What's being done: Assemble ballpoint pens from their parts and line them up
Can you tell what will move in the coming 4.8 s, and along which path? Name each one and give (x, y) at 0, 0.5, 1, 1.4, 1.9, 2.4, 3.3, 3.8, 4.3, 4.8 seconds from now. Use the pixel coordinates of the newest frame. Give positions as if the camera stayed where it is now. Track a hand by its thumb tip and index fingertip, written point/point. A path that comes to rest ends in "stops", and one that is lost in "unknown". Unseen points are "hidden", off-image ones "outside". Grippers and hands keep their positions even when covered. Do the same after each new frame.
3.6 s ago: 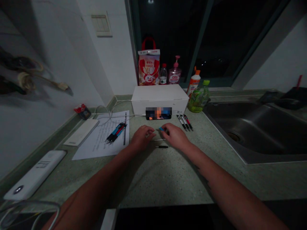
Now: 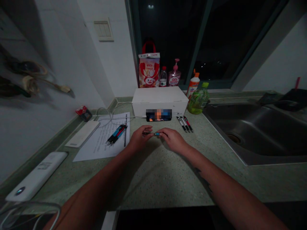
blue pen barrel: (158, 134) (158, 135) (161, 136) (159, 134) (159, 133) (159, 133) (159, 130) (164, 132) (165, 132) (181, 115)
black pen grip with tip: (151, 134) (152, 135) (152, 136) (153, 134) (152, 133) (152, 133) (151, 129) (162, 141) (161, 141) hidden
left hand: (152, 135)/(151, 128) (152, 135)/(153, 136) (152, 136)/(154, 137) (153, 133)/(152, 133) (153, 134)/(151, 132) (152, 134)/(151, 133) (148, 130)/(149, 130) (163, 149)/(158, 146) (163, 147)/(157, 145) (157, 138)/(156, 137)
right hand: (160, 134)/(156, 134) (160, 136)/(155, 136) (158, 138)/(156, 137) (159, 135)/(157, 135) (159, 134)/(157, 134) (159, 134)/(157, 135) (161, 130)/(160, 130) (164, 124)/(163, 119) (164, 123)/(163, 118) (182, 119)/(177, 115)

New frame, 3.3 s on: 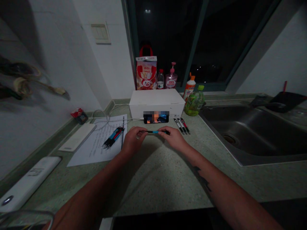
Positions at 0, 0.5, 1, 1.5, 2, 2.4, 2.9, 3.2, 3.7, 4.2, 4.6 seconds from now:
blue pen barrel: (156, 132) (162, 135) (162, 134) (177, 117) (186, 122) (184, 121) (186, 123) stops
black pen grip with tip: (149, 132) (159, 144) (158, 143) hidden hidden hidden (191, 130) stops
black pen grip with tip: hidden hidden hidden hidden hidden hidden (147, 142) (148, 135) (149, 135) (149, 137) (148, 138)
left hand: (145, 133)/(146, 132) (161, 151)/(155, 148) (160, 149)/(155, 147) (155, 141)/(153, 139) (139, 132)/(139, 130) (119, 134)/(120, 135) (151, 140)/(153, 138) (147, 137)/(150, 136) (149, 137)/(148, 134) (150, 136)/(148, 139) (151, 139)/(151, 139)
right hand: (158, 132)/(157, 132) (161, 126)/(161, 121) (161, 126)/(160, 120) (179, 121)/(174, 117) (189, 125)/(187, 122) (185, 122)/(185, 120) (156, 139)/(154, 140) (158, 137)/(155, 136) stops

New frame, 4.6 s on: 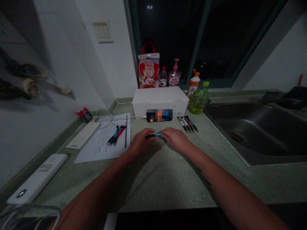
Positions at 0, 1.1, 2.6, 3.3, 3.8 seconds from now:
blue pen barrel: (159, 135) (172, 124) (160, 132) (157, 134) (157, 134)
black pen grip with tip: (151, 136) (145, 134) (154, 145) (153, 145) (151, 138)
thin white ink refill: hidden (152, 131) (162, 145) (160, 145) (158, 136)
left hand: (154, 137)/(154, 137) (147, 135)/(149, 135) (153, 139)/(155, 138) (154, 146)/(155, 147) (151, 140)/(154, 138)
right hand: (161, 136)/(158, 136) (173, 127)/(171, 126) (163, 133)/(162, 131) (160, 139)/(159, 141) (165, 135)/(164, 137)

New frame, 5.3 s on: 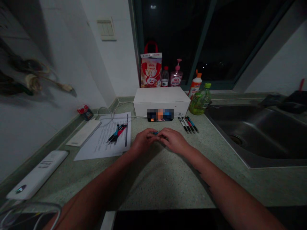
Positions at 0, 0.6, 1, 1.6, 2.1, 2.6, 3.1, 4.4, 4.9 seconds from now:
black pen grip with tip: hidden (158, 131) (158, 133) (161, 133) (161, 133) (158, 145) (162, 134) stops
left hand: (158, 138)/(157, 133) (153, 133)/(153, 133) (153, 133)/(154, 135) (155, 134)/(154, 135) (156, 135)/(154, 136) (148, 142)/(149, 141) (154, 136)/(154, 135) stops
right hand: (159, 139)/(157, 138) (163, 130)/(163, 134) (161, 130)/(162, 135) (160, 134)/(158, 133) (160, 134)/(158, 134) (159, 146)/(157, 142) (160, 137)/(160, 136) (160, 132)/(160, 136) (160, 133)/(160, 137)

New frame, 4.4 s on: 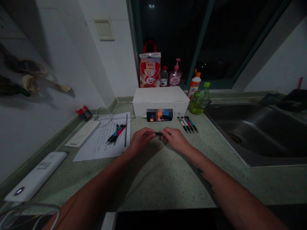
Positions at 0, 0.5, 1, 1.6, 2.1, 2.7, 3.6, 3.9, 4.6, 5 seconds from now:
blue pen barrel: (158, 133) (158, 133) (158, 133) (158, 133) (158, 133) (158, 133) (161, 135) (161, 134) (163, 130) (170, 127)
black pen grip with tip: (159, 134) (160, 134) (162, 141) (161, 143) stops
left hand: (155, 135)/(154, 134) (155, 135)/(154, 134) (156, 142)/(157, 142) (150, 134)/(151, 136) (148, 135)/(149, 139) (151, 136)/(151, 140) (150, 135)/(152, 137) (151, 135)/(152, 138) (152, 135)/(153, 134) (150, 134)/(152, 136)
right hand: (159, 132)/(159, 136) (159, 133)/(159, 136) (162, 135)/(162, 136) (165, 136)/(165, 139) (166, 136)/(165, 139) (164, 137)/(164, 140) (166, 135)/(164, 134) (166, 135)/(163, 134) (164, 133)/(162, 132) (170, 129)/(167, 126)

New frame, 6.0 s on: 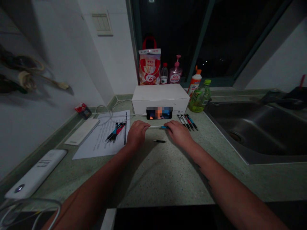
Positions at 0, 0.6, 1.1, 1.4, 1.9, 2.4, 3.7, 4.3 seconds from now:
blue pen barrel: (165, 127) (166, 127) (168, 126) (169, 123) (164, 126) (161, 131) stops
black pen grip with tip: (160, 141) (160, 141) (160, 141) (160, 140) (150, 124) (155, 130) stops
thin white ink refill: (155, 127) (154, 127) (162, 122) (164, 119) (158, 124) hidden hidden hidden
left hand: (145, 125)/(149, 127) (145, 125)/(149, 127) (152, 131)/(154, 125) (156, 140)/(158, 140) (145, 126)/(148, 125) (151, 130)/(153, 132) (152, 131)/(151, 129) (152, 132)/(151, 129)
right hand: (169, 129)/(164, 127) (168, 128)/(163, 127) (168, 128)/(162, 123) (170, 126)/(164, 121) (168, 128)/(161, 125) (162, 133)/(157, 131) stops

